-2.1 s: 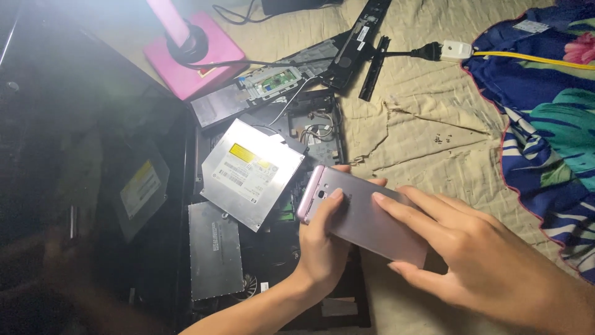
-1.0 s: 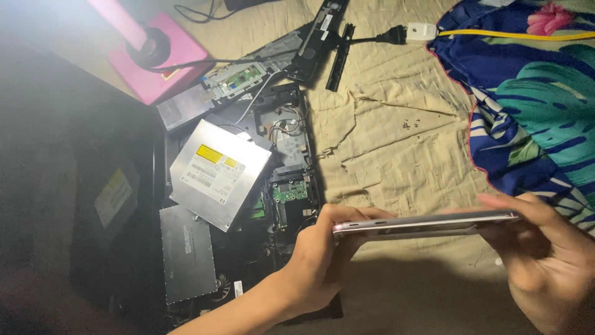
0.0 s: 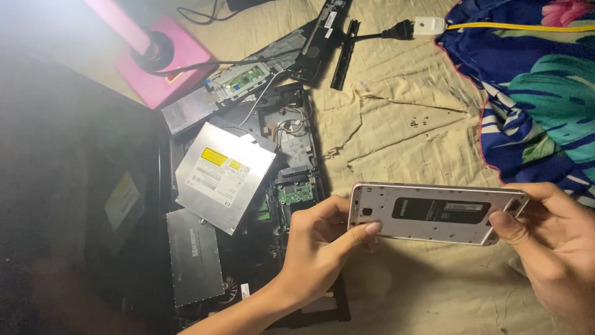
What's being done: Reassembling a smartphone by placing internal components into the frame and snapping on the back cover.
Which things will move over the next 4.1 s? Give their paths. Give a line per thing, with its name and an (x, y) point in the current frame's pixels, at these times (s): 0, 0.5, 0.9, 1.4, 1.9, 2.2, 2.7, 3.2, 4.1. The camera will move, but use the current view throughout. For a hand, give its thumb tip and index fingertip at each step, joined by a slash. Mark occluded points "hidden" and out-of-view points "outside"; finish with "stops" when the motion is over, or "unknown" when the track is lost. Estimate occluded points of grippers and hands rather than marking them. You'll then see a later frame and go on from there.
pink Samsung smartphone with back cover: (435, 214) (406, 210) (412, 213) (425, 233) (435, 239) (441, 243) (433, 243) (423, 248) (417, 238)
left hand: (377, 227)/(367, 230) (364, 207)/(369, 203) (370, 216)/(367, 222) (358, 222)/(371, 220) (369, 238)/(381, 247) (385, 254)/(387, 259) (384, 255)/(374, 191) (381, 246)/(391, 247) (352, 243)/(389, 236)
right hand: (496, 213)/(497, 192) (477, 212)/(450, 188) (469, 230)/(459, 198) (468, 234)/(464, 225) (473, 268)/(478, 236) (493, 264)/(493, 253) (494, 263)/(483, 265) (476, 258)/(477, 235) (456, 236)/(462, 238)

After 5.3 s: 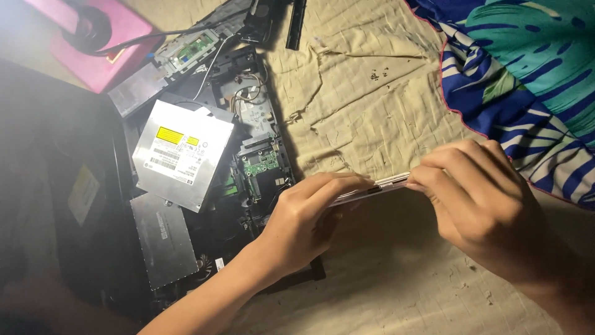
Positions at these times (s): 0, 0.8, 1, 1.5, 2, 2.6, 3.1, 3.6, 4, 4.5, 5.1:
pink Samsung smartphone with back cover: (377, 189) (375, 183) (375, 183) (375, 187) (377, 188) (367, 173) (372, 178) (375, 181) (376, 184) (382, 187) (376, 190)
left hand: (323, 211)/(365, 184) (337, 196)/(366, 182) (351, 197)/(364, 181) (336, 196)/(371, 191) (357, 200)/(372, 189) (353, 197)/(368, 174) (356, 205)/(378, 187) (348, 201)/(375, 190) (354, 206)/(378, 193) (360, 212)/(379, 196) (355, 207)/(378, 196)
right hand: (420, 165)/(417, 176) (406, 161)/(421, 178) (409, 161)/(425, 177) (416, 165)/(406, 176) (406, 172)/(403, 180) (390, 170)/(395, 176) (396, 186)/(395, 175) (406, 174)/(406, 177) (400, 195)/(406, 183) (405, 211)/(411, 181) (397, 198)/(409, 190)

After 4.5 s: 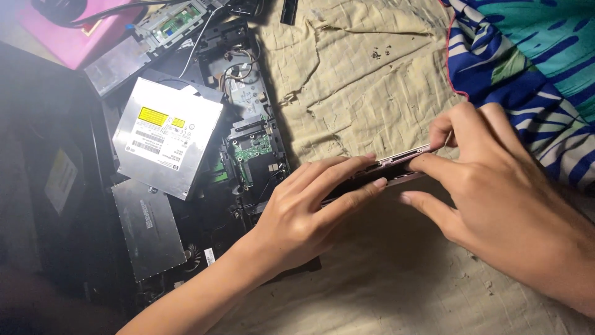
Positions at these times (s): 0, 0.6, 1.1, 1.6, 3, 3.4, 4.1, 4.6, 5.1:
pink Samsung smartphone with back cover: (383, 172) (376, 175) (379, 167) (376, 169) (392, 195) (389, 189) stops
larger pink SIM tray: hidden hidden (503, 92) (455, 111) (454, 108) (462, 101) (463, 148) (429, 182) (421, 186)
left hand: (359, 198)/(381, 181) (354, 193)/(380, 180) (328, 186)/(374, 170) (341, 182)/(357, 168) (340, 198)/(360, 199) (324, 202)/(358, 191) (346, 196)/(359, 193) (339, 200)/(356, 195) (331, 198)/(354, 190)
right hand: (406, 198)/(413, 166) (399, 183)/(411, 174) (495, 102)/(486, 84) (412, 171)/(409, 155) (458, 120)/(458, 95) (465, 106)/(466, 104) (464, 139)/(466, 124) (434, 188)/(433, 183) (422, 191)/(433, 190)

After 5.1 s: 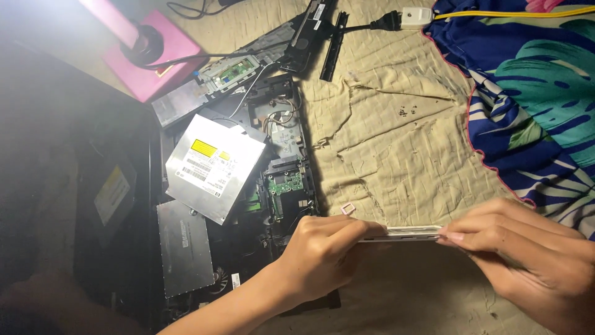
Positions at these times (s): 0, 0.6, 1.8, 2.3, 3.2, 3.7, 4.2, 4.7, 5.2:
left hand: (354, 238)/(378, 232) (382, 243)/(378, 231) (355, 239)/(380, 234) (359, 239)/(380, 234) (353, 240)/(378, 234) (354, 241)/(378, 233) (358, 238)/(379, 233) (358, 239)/(379, 234) (354, 244)/(380, 236)

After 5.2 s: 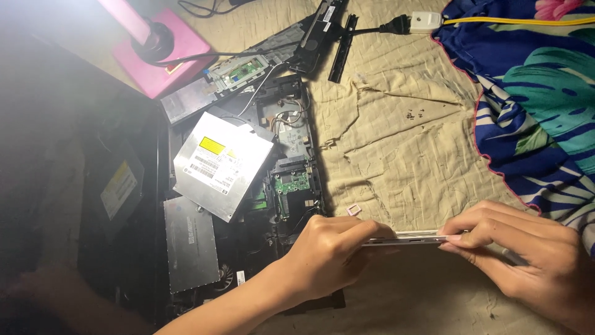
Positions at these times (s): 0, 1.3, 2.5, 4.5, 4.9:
pink Samsung smartphone with back cover: (418, 239) (421, 262) (416, 244) (404, 228) (407, 233)
small pink SIM tray: (353, 210) (353, 210) (384, 174) hidden (414, 222)
left hand: (359, 246)/(386, 239) (409, 283)/(397, 287) (386, 247)/(397, 241) (387, 239)/(388, 228) (386, 247)/(391, 235)
right hand: (445, 248)/(459, 253) (459, 108)/(458, 106) (387, 179)/(393, 178) unknown

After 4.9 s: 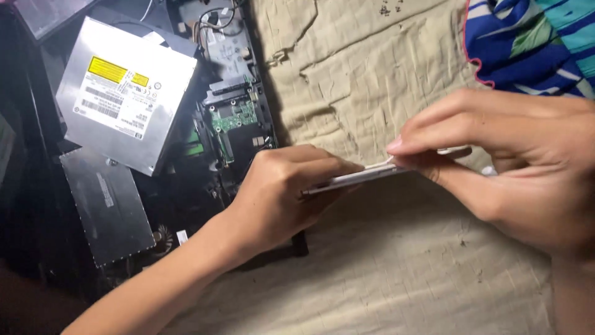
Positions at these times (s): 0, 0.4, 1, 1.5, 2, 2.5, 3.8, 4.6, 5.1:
pink Samsung smartphone with back cover: (381, 171) (381, 174) (385, 177) (394, 173) (390, 170) (378, 180) (373, 182) (365, 186) (362, 185)
small pink SIM tray: (391, 158) (394, 173) (412, 185) (430, 201) (422, 214) (398, 183) hidden hidden hidden
left hand: (356, 190)/(362, 174) (337, 187)/(358, 175) (349, 187)/(360, 178) (343, 199)/(356, 180) (349, 189)/(355, 184) (355, 193)/(354, 184) (344, 190)/(362, 178) (334, 194)/(362, 180) (345, 191)/(361, 180)
right hand: (390, 153)/(393, 156) (397, 187)/(395, 185) (426, 190)/(410, 200) (438, 204)/(425, 192) (423, 227)/(423, 212) (397, 181)/(401, 182) (434, 172)/(400, 177) (407, 189)/(389, 188) (415, 187)/(383, 186)

